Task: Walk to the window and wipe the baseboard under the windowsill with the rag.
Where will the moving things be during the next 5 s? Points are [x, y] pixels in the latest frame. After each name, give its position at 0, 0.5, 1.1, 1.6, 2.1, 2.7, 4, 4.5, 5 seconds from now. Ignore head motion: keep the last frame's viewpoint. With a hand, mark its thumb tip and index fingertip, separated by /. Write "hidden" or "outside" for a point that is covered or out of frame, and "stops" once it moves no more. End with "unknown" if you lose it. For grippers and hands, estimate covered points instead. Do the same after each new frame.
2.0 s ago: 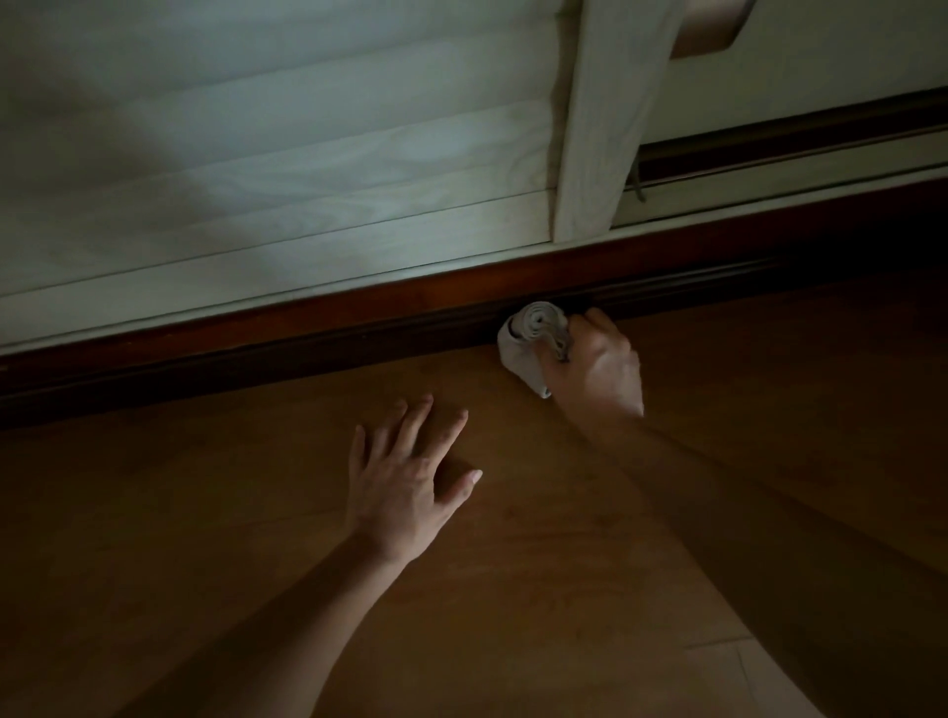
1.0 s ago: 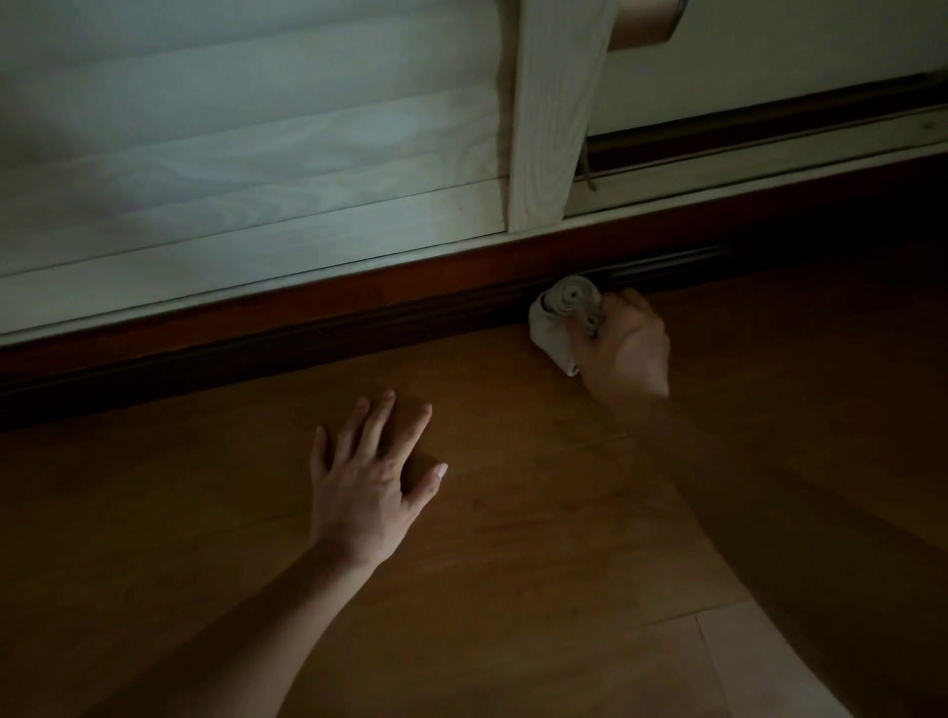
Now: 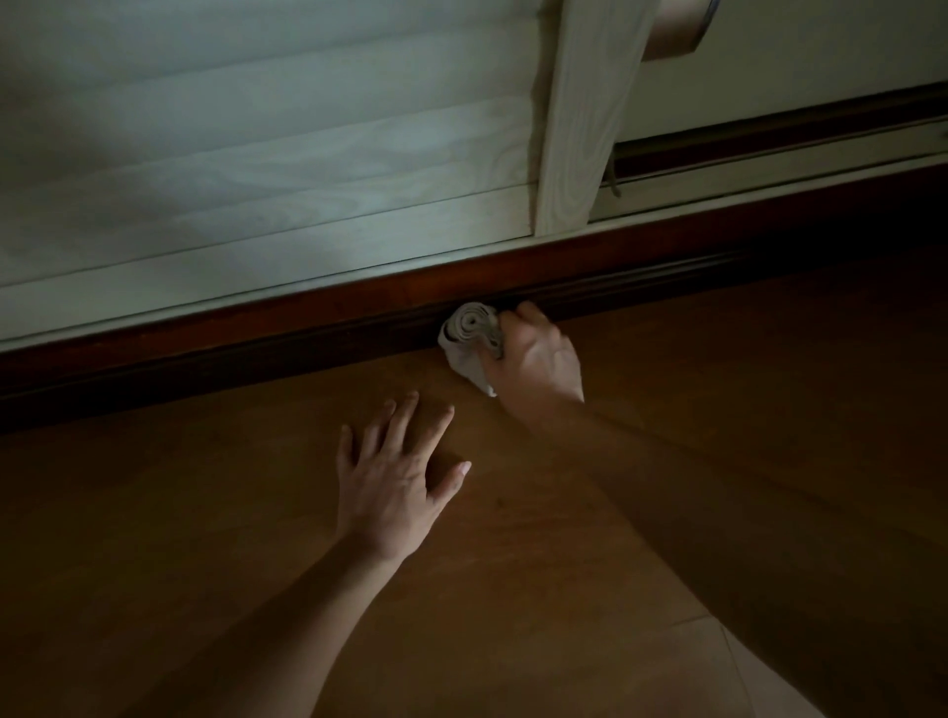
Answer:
rolled gray rag: [470, 340] [602, 317] [627, 310] [688, 298] [667, 301] [747, 286] [755, 284] [769, 282] [821, 272]
left hand: [467, 463]/[446, 412] [543, 450]/[526, 386] [557, 448]/[533, 394] [597, 430]/[580, 372] [592, 437]/[581, 386] [591, 435]/[581, 385] [698, 429]/[692, 361] [708, 415]/[706, 352] [690, 414]/[680, 365]
right hand: [478, 336]/[498, 327] [615, 316]/[632, 326] [644, 316]/[658, 320] [705, 309]/[717, 308] [682, 309]/[695, 315] [772, 298]/[775, 301] [771, 292]/[781, 302] [787, 290]/[795, 299] [843, 282]/[843, 290]

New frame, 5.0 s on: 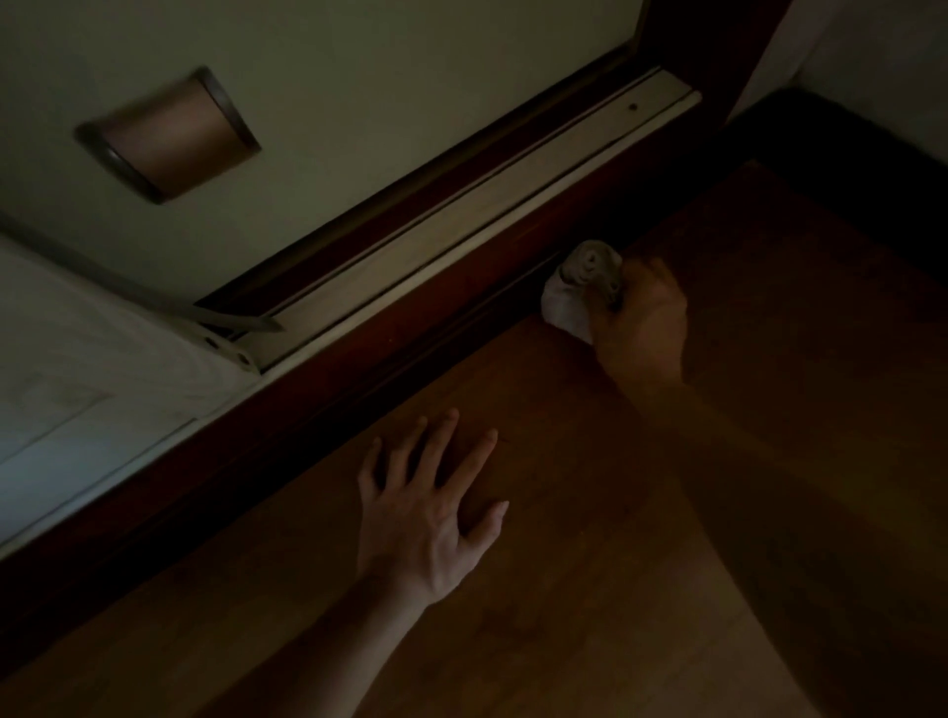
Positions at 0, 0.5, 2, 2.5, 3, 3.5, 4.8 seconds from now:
rolled gray rag: [581, 286] [540, 313] [539, 314] [647, 240] [618, 261] [653, 238] [846, 270]
left hand: [504, 502]/[486, 438] [504, 503]/[487, 435] [558, 462]/[551, 402] [561, 460]/[555, 401] [558, 462]/[554, 403] [557, 462]/[553, 402] [706, 434]/[747, 358]
right hand: [603, 290]/[609, 295] [562, 312]/[574, 323] [552, 314]/[564, 316] [669, 241]/[680, 234] [638, 260]/[646, 266] [675, 236]/[682, 232] [864, 260]/[870, 253]

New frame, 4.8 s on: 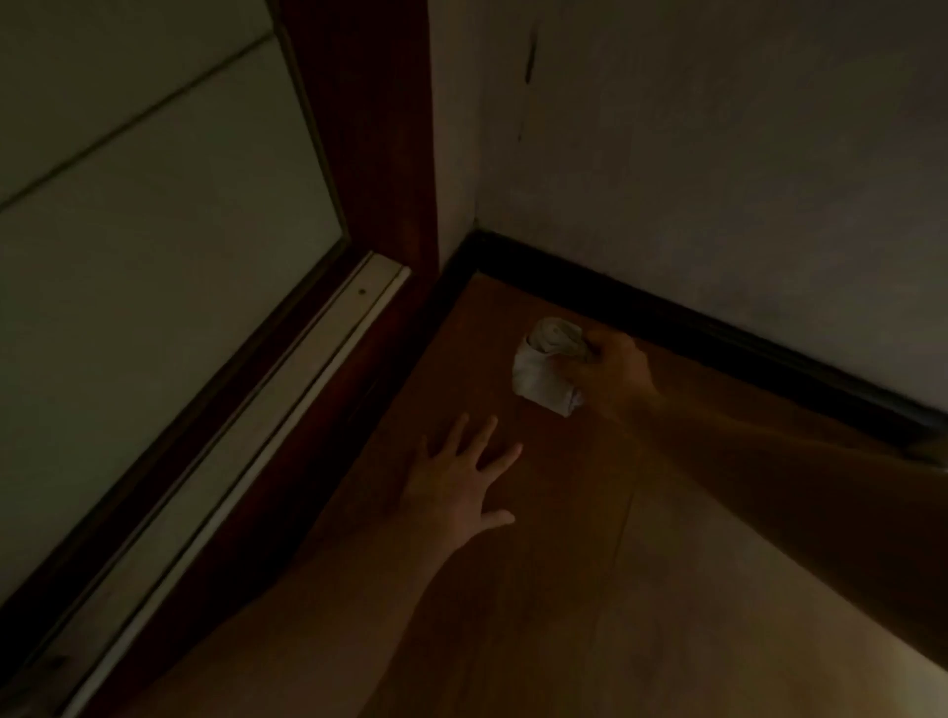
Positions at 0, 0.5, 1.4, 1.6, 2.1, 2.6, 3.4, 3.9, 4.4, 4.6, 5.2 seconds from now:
rolled gray rag: [550, 363] [483, 362] [433, 350] [441, 340] [455, 318] [462, 309] [479, 280] [468, 297] [422, 389] [432, 360] [625, 309]
left hand: [516, 515]/[522, 440] [513, 504]/[517, 439] [489, 505]/[474, 455] [489, 506]/[472, 454] [494, 503]/[478, 448] [492, 501]/[477, 449] [494, 497]/[480, 442] [493, 497]/[481, 440] [504, 490]/[482, 444] [509, 501]/[485, 455] [552, 485]/[564, 435]
right hand: [554, 356]/[559, 345] [490, 359]/[494, 348] [448, 346]/[452, 347] [456, 335]/[461, 339] [466, 308]/[474, 308] [473, 300]/[479, 297] [495, 275]/[500, 296] [473, 292]/[479, 307] [424, 387]/[450, 394] [439, 355]/[448, 364] [626, 303]/[635, 300]

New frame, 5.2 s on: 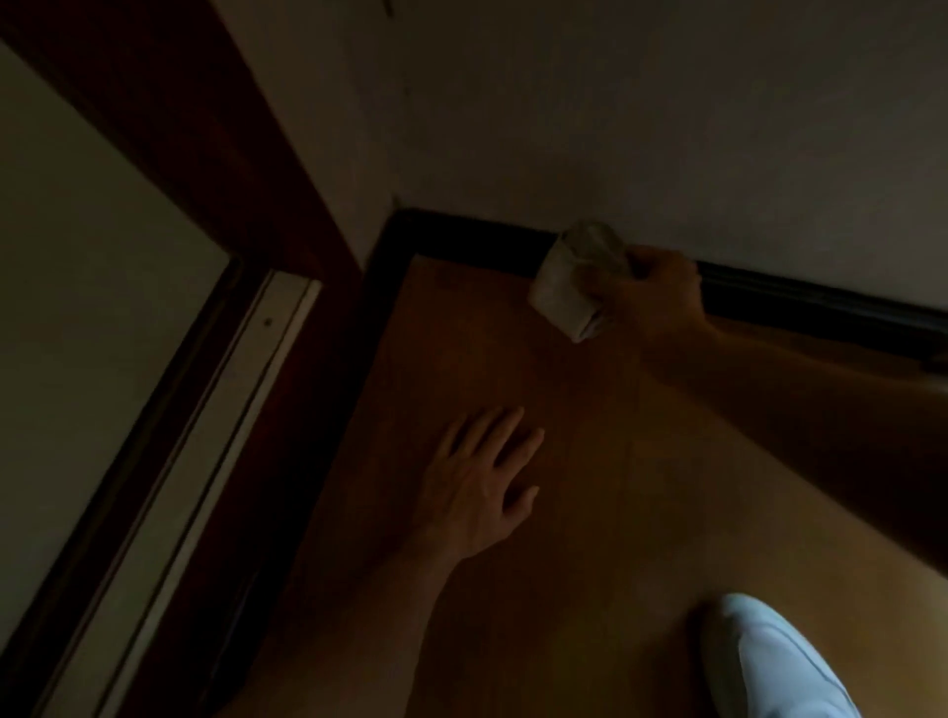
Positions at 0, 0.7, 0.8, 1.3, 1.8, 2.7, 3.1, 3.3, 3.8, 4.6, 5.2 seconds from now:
rolled gray rag: [576, 277] [566, 311] [524, 295] [456, 262] [506, 272] [493, 270] [542, 281] [559, 284] [561, 284] [578, 288] [567, 286]
left hand: [534, 485]/[539, 425] [520, 500]/[531, 435] [518, 501]/[529, 434] [518, 492]/[516, 429] [517, 487]/[519, 424] stops
right hand: [576, 269]/[587, 263] [569, 309]/[578, 303] [528, 295]/[540, 288] [465, 266]/[482, 282] [519, 275]/[532, 288] [503, 273]/[515, 290] [559, 282]/[566, 295] [577, 287]/[582, 300] [574, 287]/[584, 297] [591, 288]/[602, 301] [582, 287]/[590, 307]

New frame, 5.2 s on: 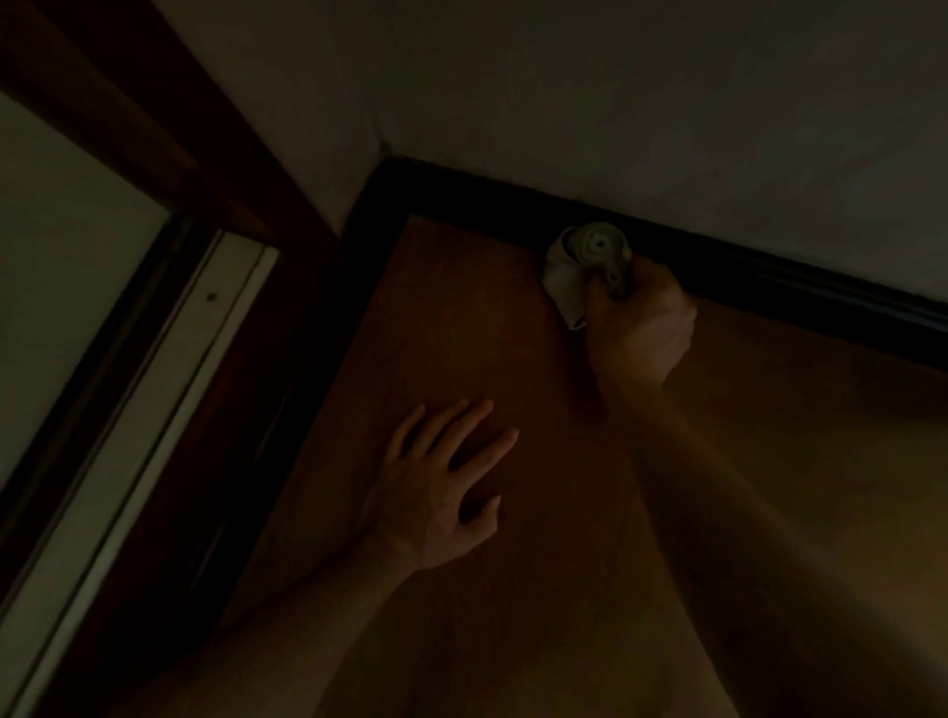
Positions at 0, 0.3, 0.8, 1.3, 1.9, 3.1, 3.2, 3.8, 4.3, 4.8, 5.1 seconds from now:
rolled gray rag: [585, 269] [565, 264] [676, 295] [665, 292] [740, 314] [694, 302] [730, 312] [779, 326] [740, 314] [835, 342] [845, 348]
left hand: [496, 498]/[510, 425] [507, 492]/[509, 428] [578, 496]/[580, 431] [581, 494]/[582, 429] [578, 492]/[581, 427] [649, 478]/[647, 417] [650, 478]/[650, 420] [649, 478]/[649, 422] [649, 477]/[649, 423] [724, 492]/[735, 428] [731, 517]/[763, 439]
right hand: [604, 272]/[611, 298] [584, 268]/[594, 283] [690, 302]/[702, 317] [680, 296]/[691, 315] [761, 320]/[769, 335] [712, 306]/[726, 320] [751, 318]/[765, 330] [801, 336]/[813, 344] [761, 319]/[775, 325] [859, 351]/[882, 350] [874, 354]/[883, 356]

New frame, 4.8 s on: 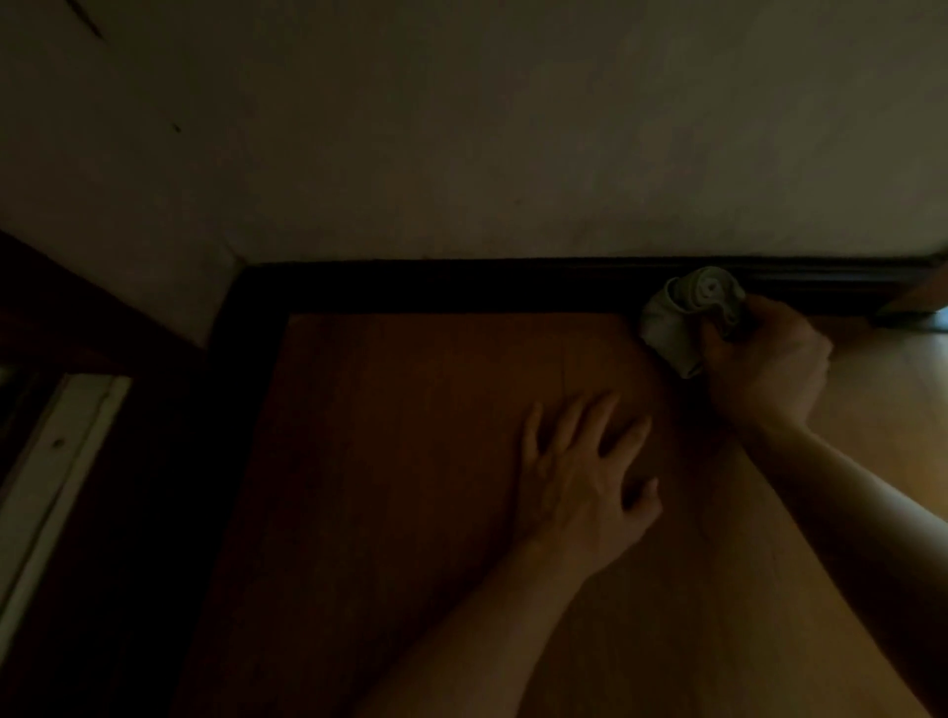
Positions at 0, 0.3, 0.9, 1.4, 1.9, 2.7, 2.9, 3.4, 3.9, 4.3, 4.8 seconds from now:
rolled gray rag: [689, 315] [696, 317] [618, 312] [747, 316] [753, 316] [818, 317] [820, 316] [772, 315] [912, 319] [847, 316] [847, 314]
left hand: [651, 485]/[641, 420] [663, 507]/[663, 420] [673, 509]/[654, 423] [674, 512]/[667, 423] [672, 509]/[662, 421] [701, 490]/[706, 411] [702, 493]/[710, 412] [713, 477]/[707, 404] [721, 473]/[701, 406] [719, 478]/[699, 413] [715, 479]/[694, 416]
right hand: [707, 316]/[728, 311] [718, 315]/[729, 315] [633, 314]/[645, 318] [776, 315]/[782, 313] [777, 318]/[784, 316] [845, 317]/[849, 318] [849, 317]/[855, 322] [795, 312]/[801, 314] [947, 318]/[947, 320] [874, 318]/[876, 321] [880, 309]/[885, 309]

